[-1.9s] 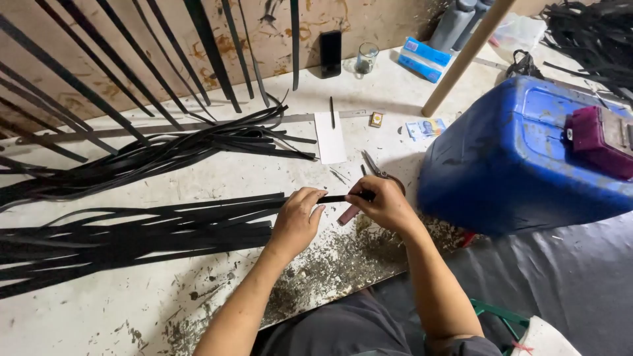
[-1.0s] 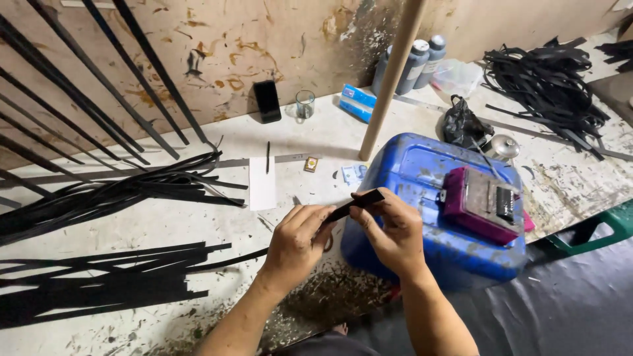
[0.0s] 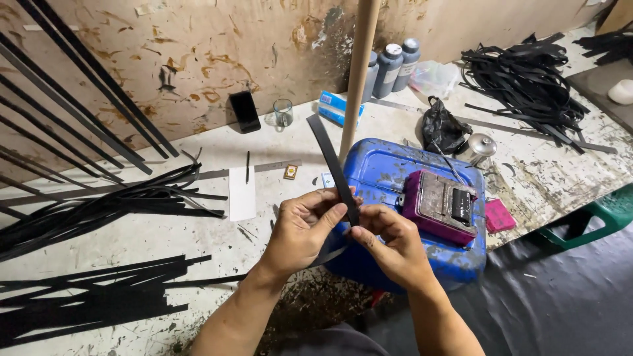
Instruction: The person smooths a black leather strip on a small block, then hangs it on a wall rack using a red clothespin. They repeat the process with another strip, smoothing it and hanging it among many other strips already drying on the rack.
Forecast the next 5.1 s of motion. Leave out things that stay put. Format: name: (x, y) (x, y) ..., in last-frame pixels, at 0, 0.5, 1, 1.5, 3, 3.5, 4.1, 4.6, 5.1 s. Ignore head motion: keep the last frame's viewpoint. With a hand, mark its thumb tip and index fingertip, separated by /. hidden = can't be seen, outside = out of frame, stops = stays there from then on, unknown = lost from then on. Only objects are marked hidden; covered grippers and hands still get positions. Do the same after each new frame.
long black leather strip: (351, 210) (357, 205) (336, 196) (344, 198) (391, 219) (395, 222) (406, 224) (422, 211) (436, 201)
left hand: (346, 202)/(356, 195) (349, 197)/(352, 191) (310, 185)/(306, 177) (302, 211)/(299, 211) (374, 215)/(383, 208) (363, 212)/(374, 204) (392, 220)/(401, 214) (381, 193)/(390, 189) (391, 183)/(401, 189)
right hand: (357, 228)/(358, 216) (363, 215)/(360, 209) (354, 208)/(352, 201) (366, 208)/(365, 201) (405, 229)/(405, 221) (426, 240)/(426, 234) (421, 238)/(421, 227) (463, 238)/(461, 227) (476, 219)/(473, 219)

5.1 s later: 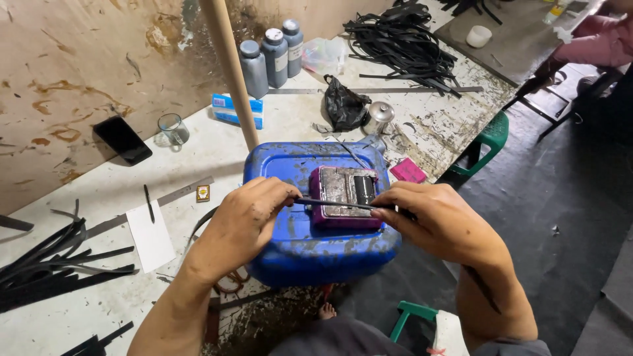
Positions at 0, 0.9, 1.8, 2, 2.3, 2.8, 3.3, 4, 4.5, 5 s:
long black leather strip: (336, 204) (358, 173) (353, 179) (354, 179) (351, 179) (347, 179) (346, 179) (347, 181) (362, 182) (367, 181)
left hand: (287, 199)/(300, 201) (327, 180)/(329, 169) (334, 180)/(343, 178) (334, 180)/(341, 181) (332, 178)/(337, 182) (328, 180)/(334, 184) (323, 181)/(335, 182) (324, 182)/(335, 185) (344, 180)/(344, 188) (352, 182)/(354, 189)
right hand: (376, 212)/(375, 211) (391, 174)/(386, 171) (372, 177)/(371, 179) (372, 177)/(371, 178) (369, 177)/(368, 177) (367, 178)/(367, 178) (366, 178)/(366, 178) (367, 180)/(366, 182) (383, 183)/(382, 185) (383, 180)/(379, 182)

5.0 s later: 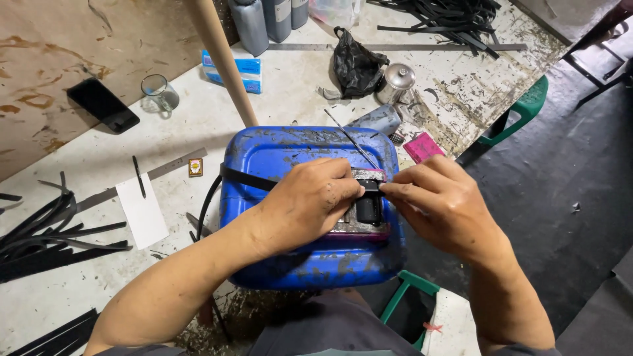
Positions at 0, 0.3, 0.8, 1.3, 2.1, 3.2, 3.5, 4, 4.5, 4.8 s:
right hand: (392, 190)/(387, 192) (388, 188)/(387, 195) (393, 192)/(387, 197) (410, 198)/(408, 200) (386, 194)/(382, 199) (384, 194)/(385, 196) (413, 198)/(414, 199) (396, 197)/(396, 200) (385, 196)/(387, 198) (411, 199)/(410, 200)

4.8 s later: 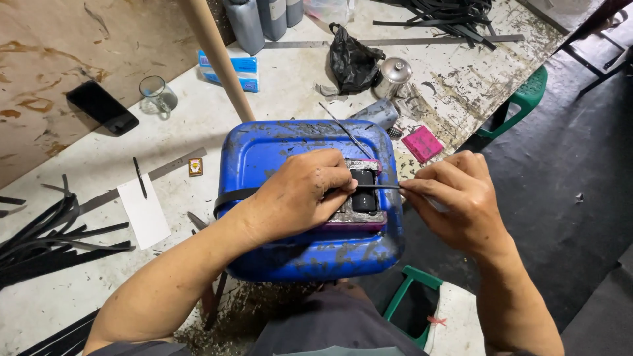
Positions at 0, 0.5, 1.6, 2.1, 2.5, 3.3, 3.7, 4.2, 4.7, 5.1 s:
right hand: (405, 187)/(404, 188) (411, 190)/(410, 191) (407, 191)/(410, 196) (408, 193)/(412, 196) (389, 190)/(390, 195) (405, 194)/(405, 195) (405, 193)/(406, 196) (402, 190)/(404, 195) (393, 190)/(395, 195) (380, 188)/(382, 193)

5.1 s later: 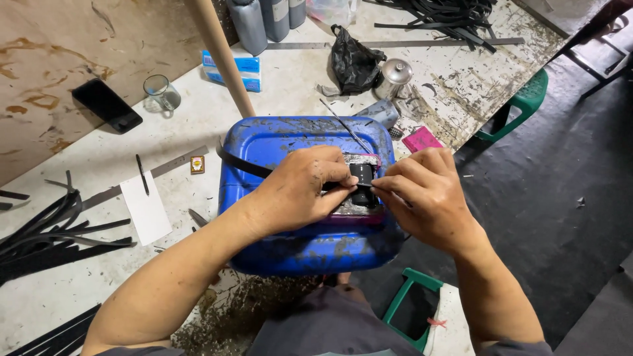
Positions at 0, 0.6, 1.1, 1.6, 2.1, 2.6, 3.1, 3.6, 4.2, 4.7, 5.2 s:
long black leather strip: (364, 184) (366, 184) (366, 185) (365, 184) (366, 184) (370, 184) (376, 184) (375, 184) (370, 184) (379, 185) (395, 185)
left hand: (348, 184)/(348, 190) (348, 185)/(347, 190) (348, 184)/(348, 190) (350, 183)/(348, 189) (349, 182)/(348, 189) (349, 182)/(349, 188) (351, 182)/(350, 187) (351, 181)/(349, 187) (351, 183)/(350, 188) (348, 186)/(355, 187) (345, 189)/(377, 184)
right hand: (377, 181)/(379, 186) (380, 183)/(383, 189) (378, 182)/(383, 187) (378, 182)/(379, 187) (377, 183)/(378, 186) (384, 185)/(383, 183) (391, 187)/(391, 182) (393, 189)/(395, 184) (384, 185)/(384, 185) (402, 185)/(399, 186) (416, 187)/(420, 187)

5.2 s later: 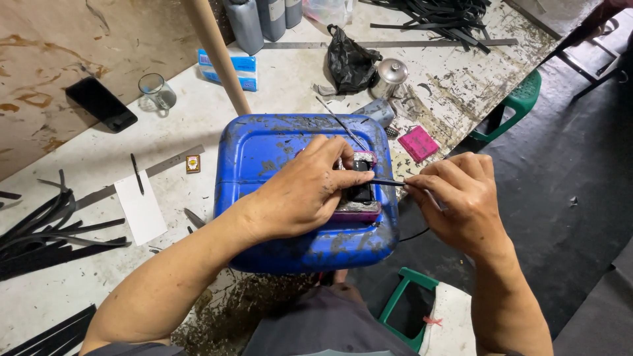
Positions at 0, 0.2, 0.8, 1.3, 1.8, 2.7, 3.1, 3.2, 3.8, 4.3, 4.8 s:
long black leather strip: (389, 182) (395, 183) (406, 184) (416, 186) (416, 211) (389, 309) outside outside outside outside outside
left hand: (339, 186)/(370, 181) (343, 185)/(374, 181) (372, 205)/(392, 178) (340, 191)/(402, 173) (395, 215)/(378, 233) (370, 308)/(372, 322) outside outside outside outside unknown
right hand: (409, 184)/(414, 184) (416, 183)/(421, 183) (421, 185)/(428, 186) (433, 189)/(439, 193) (429, 217)/(441, 222) (396, 328)/(412, 333) outside outside outside outside outside

